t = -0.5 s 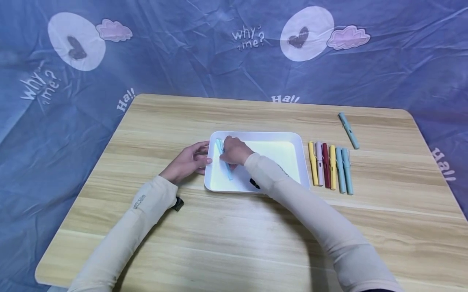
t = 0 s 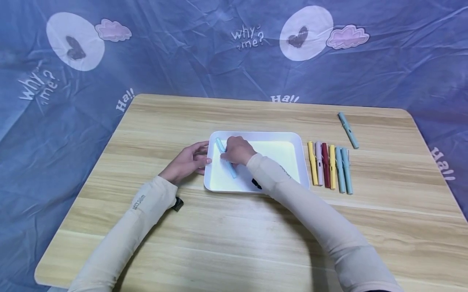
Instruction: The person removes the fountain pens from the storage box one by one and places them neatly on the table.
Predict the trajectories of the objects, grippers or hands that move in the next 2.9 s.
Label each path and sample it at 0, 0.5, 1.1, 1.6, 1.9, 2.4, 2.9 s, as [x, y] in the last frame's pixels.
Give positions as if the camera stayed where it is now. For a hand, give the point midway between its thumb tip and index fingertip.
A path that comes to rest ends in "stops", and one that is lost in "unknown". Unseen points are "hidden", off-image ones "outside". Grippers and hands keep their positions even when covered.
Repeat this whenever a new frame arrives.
light blue fountain pen: [227, 159] [234, 157] [284, 142] [335, 151] [353, 160] [360, 169] [355, 171]
right hand: [229, 156] [235, 155] [290, 137] [341, 144] [359, 154] [368, 163] [364, 166]

